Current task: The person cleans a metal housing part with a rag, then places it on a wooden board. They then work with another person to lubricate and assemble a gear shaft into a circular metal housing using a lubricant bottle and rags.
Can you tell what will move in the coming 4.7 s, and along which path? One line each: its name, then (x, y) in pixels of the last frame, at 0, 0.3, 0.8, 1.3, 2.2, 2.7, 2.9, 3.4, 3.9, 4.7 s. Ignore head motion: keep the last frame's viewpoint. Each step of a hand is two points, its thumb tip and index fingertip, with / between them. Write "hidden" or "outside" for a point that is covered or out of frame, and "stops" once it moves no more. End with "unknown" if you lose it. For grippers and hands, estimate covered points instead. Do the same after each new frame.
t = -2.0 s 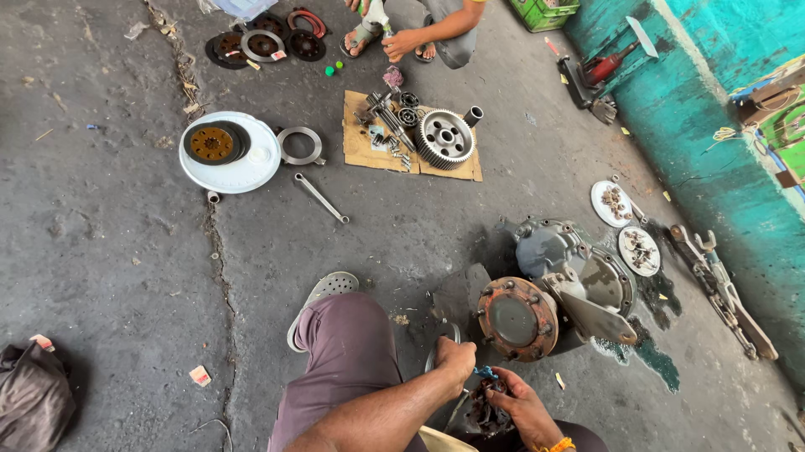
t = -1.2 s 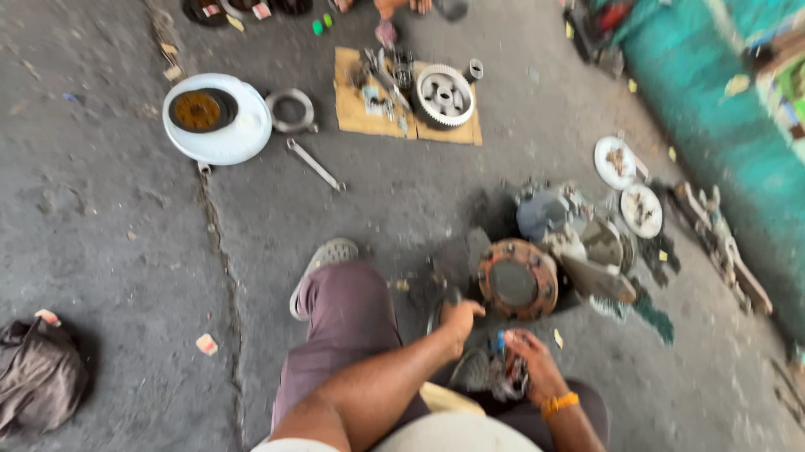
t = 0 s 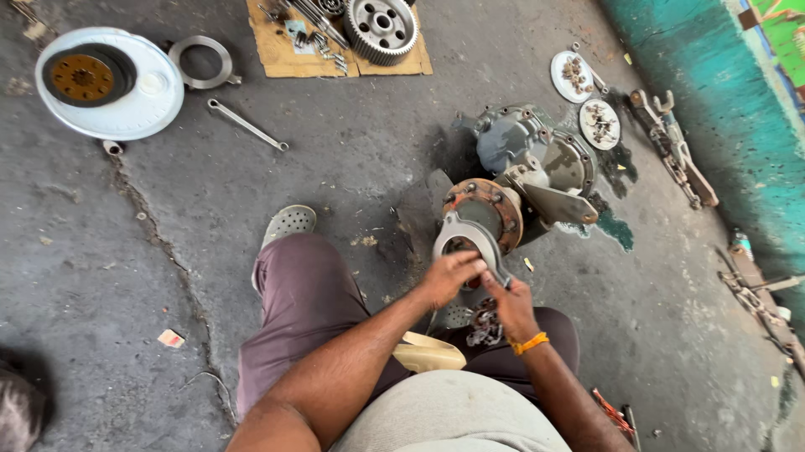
stack of three-lug metal ring plates: (468, 249) (492, 257) (504, 258) (498, 254) (492, 251) (489, 261) (490, 260) (499, 272) (514, 276) (488, 256)
multicoloured shredded rag: (485, 324) (527, 330) (535, 332) (528, 337) (535, 327) (529, 331) (527, 323) (528, 325) (572, 337) (565, 319)
left hand: (479, 265)/(478, 258) (442, 214)/(448, 226) (451, 219)/(484, 258) (448, 216)/(465, 253) (452, 221)/(465, 250) (457, 225)/(467, 253) (463, 230)/(471, 256) (483, 261)/(484, 267) (477, 256)/(478, 262) (450, 230)/(456, 242)
right hand: (485, 273)/(480, 270) (544, 269)/(520, 269) (534, 281)/(538, 271) (526, 278)/(557, 243) (539, 277)/(556, 274) (524, 277)/(540, 266) (528, 275)/(541, 262) (533, 278)/(543, 267) (578, 291)/(578, 283) (596, 295)/(599, 288)

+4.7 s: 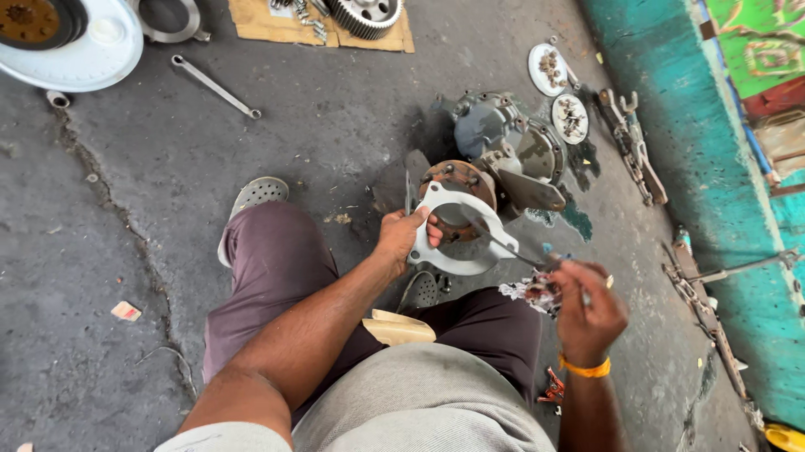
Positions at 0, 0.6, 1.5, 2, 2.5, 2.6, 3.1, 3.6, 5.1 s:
stack of three-lug metal ring plates: (463, 232) (465, 242) (476, 246) (469, 240) (468, 243) (465, 241) (459, 242) (457, 245) (461, 274)
multicoloured shredded rag: (535, 291) (512, 319) (525, 316) (507, 326) (495, 322) (488, 315) (474, 307) (476, 310) (475, 333)
left hand: (425, 207)/(432, 219) (415, 192)/(426, 206) (434, 210)/(442, 222) (432, 214)/(438, 224) (433, 212)/(437, 220) (435, 213)/(440, 224) (442, 215)/(450, 228) (445, 214)/(448, 233) (432, 217)/(436, 224)
right hand: (563, 269)/(567, 262) (523, 292)/(522, 292) (548, 269)/(538, 259) (524, 283)/(510, 272) (510, 283)/(508, 266) (511, 277)/(507, 262) (491, 264)/(483, 261) (494, 265)/(481, 268) (494, 285)/(487, 299)

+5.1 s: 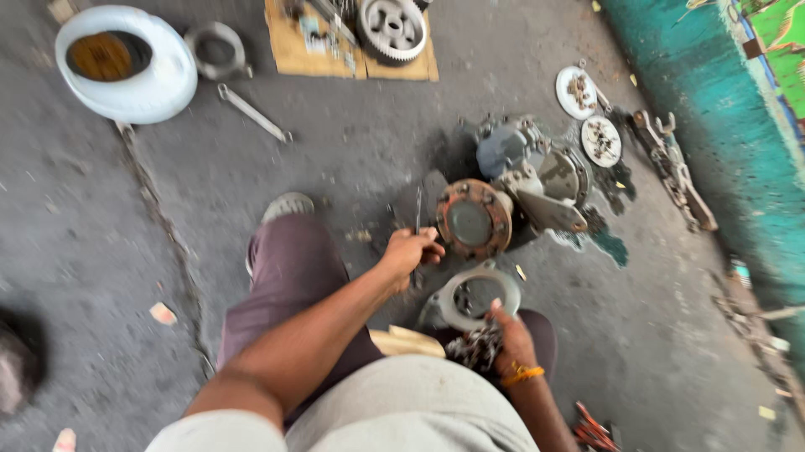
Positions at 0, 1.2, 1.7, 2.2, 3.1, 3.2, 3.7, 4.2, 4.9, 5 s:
stack of three-lug metal ring plates: (463, 286) (534, 363) (509, 373) (549, 395) (527, 360) (534, 378) (570, 402) (571, 409) (569, 424) (569, 427)
multicoloured shredded rag: (475, 348) (536, 403) (528, 414) (538, 429) (536, 405) (520, 395) (547, 415) (574, 447) outside outside
left hand: (434, 229)/(438, 237) (514, 393)/(508, 371) (469, 360)/(477, 351) (535, 436)/(551, 428) outside outside outside outside outside outside
right hand: (497, 300)/(490, 314) (551, 356)/(563, 345) (547, 370)/(547, 364) (551, 389)/(553, 375) (546, 370)/(541, 353) (556, 368)/(550, 353) (591, 391)/(584, 386) (610, 412)/(585, 398) (609, 424)/(593, 377) (612, 431)/(596, 390)

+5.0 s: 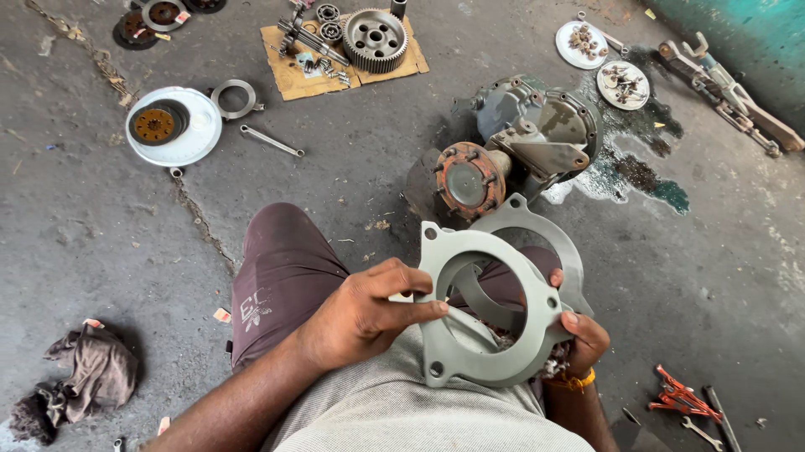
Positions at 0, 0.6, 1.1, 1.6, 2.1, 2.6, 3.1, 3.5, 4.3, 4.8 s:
stack of three-lug metal ring plates: (498, 299) (481, 295) (502, 238) (540, 233) (443, 219) (425, 216) (416, 222) (393, 230) (391, 224) (390, 218)
multicoloured shredded rag: (551, 359) (541, 360) (532, 310) (556, 319) (466, 271) (459, 262) (462, 286) (443, 284) (445, 294) (437, 285)
left hand: (408, 315)/(447, 310) (418, 263)/(418, 256) (424, 193)/(438, 231) (383, 175)/(389, 206) (398, 197)/(407, 217) (381, 183)/(409, 203) (387, 190)/(404, 210) (402, 205)/(409, 219) (407, 224)/(394, 229) (404, 225)/(399, 231)
right hand: (571, 314)/(554, 280) (559, 313)/(543, 277) (561, 279)/(559, 243) (585, 278)/(578, 231) (467, 224)/(450, 197) (466, 203)/(441, 200) (446, 242)/(446, 242) (443, 250)/(444, 250) (434, 276)/(424, 263) (435, 262)/(428, 245)

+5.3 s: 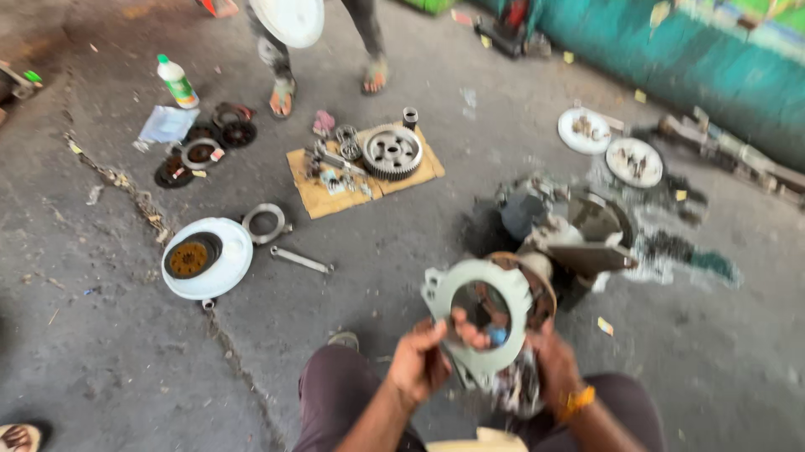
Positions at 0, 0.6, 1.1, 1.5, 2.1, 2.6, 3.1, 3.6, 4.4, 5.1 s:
stack of three-lug metal ring plates: (478, 316) (488, 301) (481, 298) (478, 304) (473, 308) (475, 309) (468, 330) (471, 329) hidden hidden
multicoloured shredded rag: (518, 384) (520, 332) (513, 327) (510, 335) (511, 338) (516, 343) (514, 359) hidden hidden hidden
left hand: (442, 322)/(460, 319) (468, 294)/(463, 290) (459, 294)/(457, 294) (461, 299)/(456, 301) (461, 295)/(453, 300) (463, 294)/(454, 299) (456, 311)/(447, 320) (453, 307)/(437, 317) (213, 321)/(215, 325) (211, 209)/(206, 232)
right hand: (547, 323)/(502, 327) (512, 294)/(504, 301) (504, 300)/(501, 290) (500, 308)/(498, 295) (501, 299)/(493, 304) (500, 300)/(493, 304) (491, 329)/(485, 335) (491, 360)/(482, 358) (486, 245)/(490, 238) (507, 93)/(509, 95)

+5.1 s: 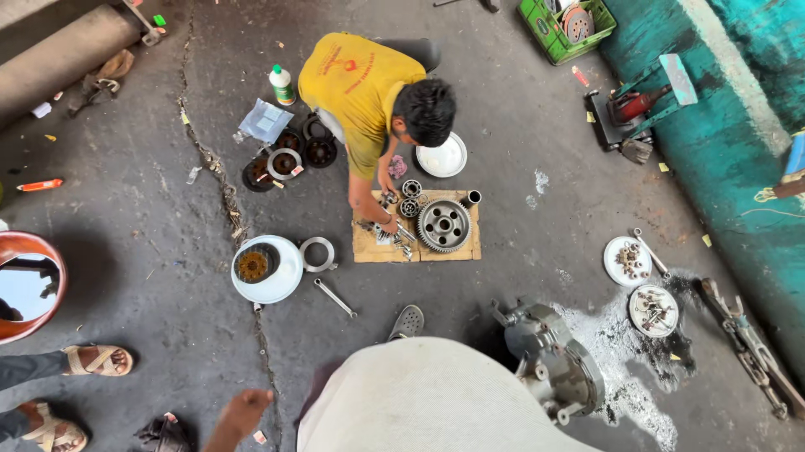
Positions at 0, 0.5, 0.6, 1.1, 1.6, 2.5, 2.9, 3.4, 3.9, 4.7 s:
stack of three-lug metal ring plates: hidden hidden hidden hidden (675, 109) (546, 109) (486, 164) (443, 217) (452, 214) (451, 212)
multicoloured shredded rag: hidden hidden hidden hidden hidden hidden hidden (507, 118) (497, 129) (477, 154)
left hand: (279, 387)/(271, 391) (350, 291)/(342, 297) (354, 276)/(344, 283) (431, 213)/(423, 223) (531, 186)/(522, 196) (538, 113)/(543, 113) (497, 157)/(495, 158) (452, 204)/(452, 208) (446, 197)/(448, 204) (452, 137)/(444, 144)
right hand: (514, 383)/(518, 377) (558, 310)/(561, 307) (565, 291)/(567, 289) (647, 216)/(647, 216) (679, 116)/(678, 116) (564, 101)/(552, 103) (528, 138)/(508, 138) (512, 136)/(507, 142) (484, 141)/(487, 146) (463, 139)/(466, 154)

